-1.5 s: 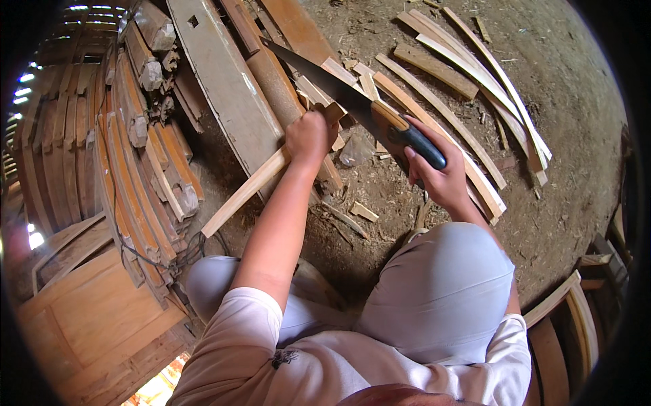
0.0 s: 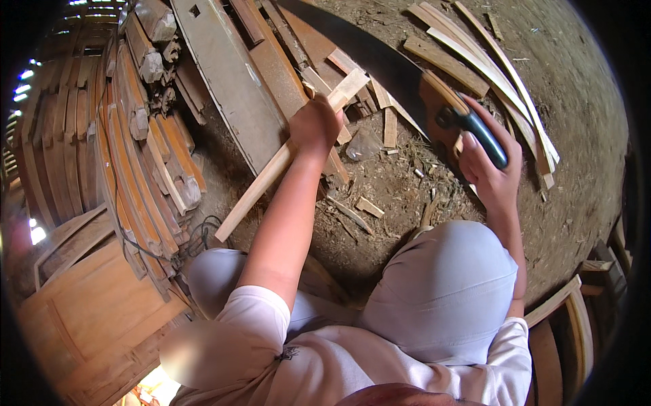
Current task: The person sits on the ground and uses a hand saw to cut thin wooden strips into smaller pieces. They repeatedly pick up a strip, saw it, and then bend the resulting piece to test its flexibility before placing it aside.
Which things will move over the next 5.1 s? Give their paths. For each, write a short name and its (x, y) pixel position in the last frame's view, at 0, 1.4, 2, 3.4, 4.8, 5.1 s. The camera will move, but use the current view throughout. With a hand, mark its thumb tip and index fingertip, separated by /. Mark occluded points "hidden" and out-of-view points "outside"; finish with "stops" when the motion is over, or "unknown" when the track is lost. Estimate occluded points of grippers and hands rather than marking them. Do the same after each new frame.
hand saw: (407, 81) (434, 127) (332, 68) (390, 85) (364, 100) (415, 136)
left hand: (338, 114)/(321, 110) (332, 105)/(317, 104) (341, 109)/(324, 105) (332, 105)/(317, 99) stops
right hand: (462, 138)/(461, 105) (500, 180)/(497, 143) (373, 97)/(367, 66) (451, 146)/(444, 99) (415, 154)/(399, 109) (481, 197)/(469, 151)

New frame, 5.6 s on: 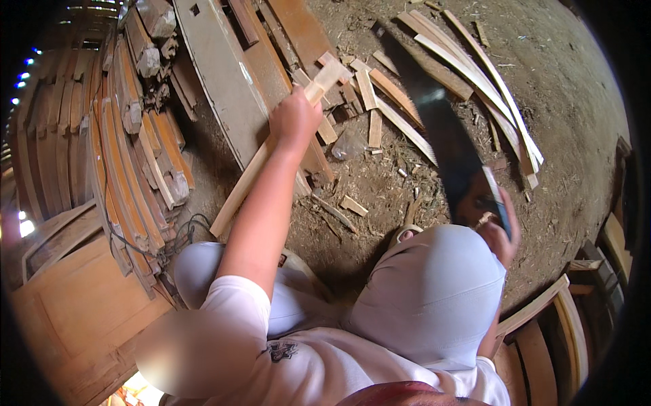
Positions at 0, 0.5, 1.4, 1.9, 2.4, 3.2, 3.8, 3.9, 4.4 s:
hand saw: (448, 137) (385, 139) (354, 156) stops
thin wooden strip: (258, 162) (205, 197) (192, 185) (150, 207) (189, 154) (201, 150) (152, 202) (145, 198) (225, 188)
thin wooden strip: (267, 151) (222, 193) (219, 160) (278, 87) (509, 107) (362, 79) stops
thin wooden strip: (405, 104) (405, 104) (405, 104) (405, 104) (405, 104) (436, 135) (447, 92) (418, 52) (192, 128)
left hand: (317, 103)/(304, 99) (291, 177)/(268, 163) (267, 157)/(239, 133) (196, 136)/(172, 126) (222, 158)/(188, 140) (226, 151)/(200, 143) (117, 124)/(140, 140) (92, 134)/(123, 137) (122, 128)/(155, 117)
right hand: (492, 226)/(499, 190) (421, 209)/(427, 191) (293, 102)/(300, 107) (433, 27)/(424, 35) (555, 172)/(550, 171) (448, 166)/(453, 154) (466, 111)/(459, 106) (447, 78)/(440, 74) (211, 170)/(222, 158)

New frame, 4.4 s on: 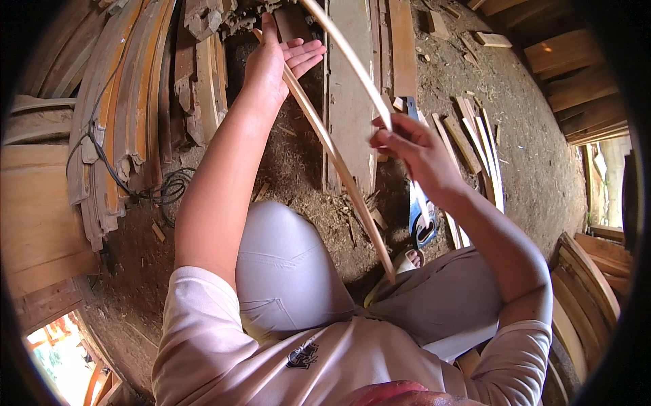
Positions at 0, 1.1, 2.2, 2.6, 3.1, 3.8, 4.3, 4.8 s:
thin wooden strip: (333, 154) (330, 161) (324, 161) (325, 158) (311, 103) (308, 113) (321, 149) (310, 143)
thin wooden strip: (366, 86) (334, 156) (327, 156) (329, 154) (314, 98) (315, 108) (326, 145) (314, 139)
left hand: (261, 17)/(297, 41) (219, 38)/(238, 58) (207, 45)/(228, 61) (212, 44)/(232, 60) (247, 26)/(250, 45) (233, 32)/(229, 53) (215, 53)/(221, 63) (217, 61)/(227, 71)
right hand: (382, 133)/(374, 129) (351, 162)/(339, 158) (354, 160)/(341, 167) (350, 161)/(340, 161) (370, 176)/(367, 140) (363, 171)/(359, 136) (349, 160)/(341, 143) (345, 154)/(336, 147)

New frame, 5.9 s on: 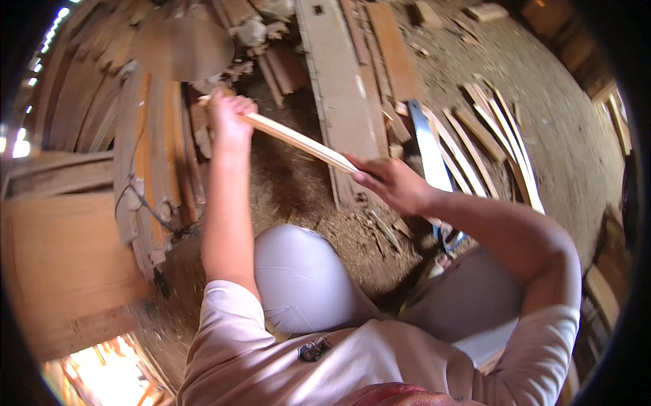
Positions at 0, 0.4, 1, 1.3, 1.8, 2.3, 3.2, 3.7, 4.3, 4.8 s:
hand saw: (432, 162) (432, 162) (432, 162) (432, 162) (432, 162) (432, 162) (432, 162) (430, 170) (423, 177) (440, 181)
thin wooden strip: (305, 147) (292, 141) (290, 131) (291, 131) (292, 128) (294, 129) (278, 125) (337, 148) (330, 150) (331, 149)
thin wooden strip: (307, 142) (291, 136) (289, 126) (290, 126) (291, 124) (293, 125) (462, 166) (469, 174) stops
left hand: (212, 91)/(221, 106) (185, 137)/(191, 138) (181, 141)/(190, 137) (181, 141)/(190, 138) (182, 141)/(192, 137) (181, 137)/(187, 139) (297, 24)/(289, 63) (400, 131)/(391, 124) (391, 135)/(382, 127) (392, 132)/(383, 125)
right hand: (348, 178)/(343, 158) (391, 131)/(362, 133) (403, 121)/(376, 119) (403, 121)/(378, 119) (405, 118)/(380, 116) (403, 119)/(380, 118) (461, 217)/(460, 211) (443, 227)/(455, 217) (439, 231)/(450, 222) (460, 226)/(463, 223)

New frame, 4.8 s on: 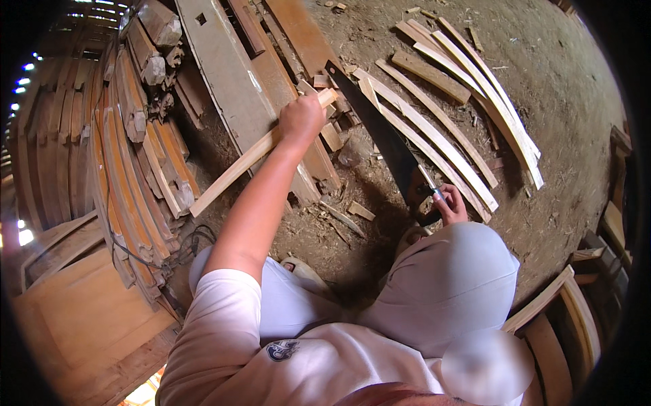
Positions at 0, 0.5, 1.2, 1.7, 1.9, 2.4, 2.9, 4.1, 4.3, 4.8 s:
hand saw: (392, 150) (416, 146) (371, 92) (365, 87) (366, 89) (368, 96) (439, 124) (338, 79) (340, 85) (428, 146)
left hand: (322, 109)/(310, 105) (319, 108)/(308, 106) (315, 105)/(304, 104) (315, 107)/(305, 104) (316, 108)/(307, 103) (310, 99)/(301, 98) (308, 97)/(298, 97) (317, 106)/(306, 103) (316, 105)/(305, 103) (308, 99)/(301, 101)
right hand: (433, 196)/(438, 190) (452, 199)/(455, 170) (399, 119)/(396, 100) (398, 116)/(393, 97) (394, 128)/(393, 101) (399, 140)/(398, 115) (505, 175)/(495, 146) (364, 103)/(364, 83) (368, 113)/(368, 88) (490, 204)/(485, 164)

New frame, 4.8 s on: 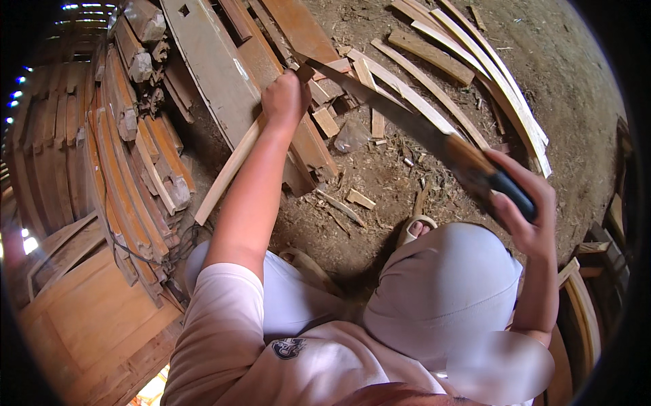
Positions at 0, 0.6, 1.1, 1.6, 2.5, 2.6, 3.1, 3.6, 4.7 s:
hand saw: (427, 134) (385, 96) (369, 96) stops
thin wooden strip: (246, 144) (252, 139) (254, 144) (291, 162) (223, 226) (226, 223) (200, 184) (224, 172) (228, 177)
thin wooden strip: (500, 81) (500, 81) (500, 81) (500, 81) (495, 74) (494, 72) (476, 31) (151, 114) (221, 176)
left hand: (300, 84)/(293, 86) (311, 93)/(299, 89) (324, 120)/(320, 103) (355, 166)/(367, 138) (246, 215)/(230, 182) (252, 218)/(234, 188) (220, 175)/(203, 154) (114, 148)/(136, 131) (137, 173)/(152, 165)
right hand: (497, 200)/(492, 154) (435, 141)/(432, 114) (412, 141)/(413, 129) (389, 140)/(382, 156) (548, 150)/(551, 157) (531, 143)/(537, 146) (508, 132)/(515, 131) (230, 143)/(246, 128) (236, 203)/(252, 188)

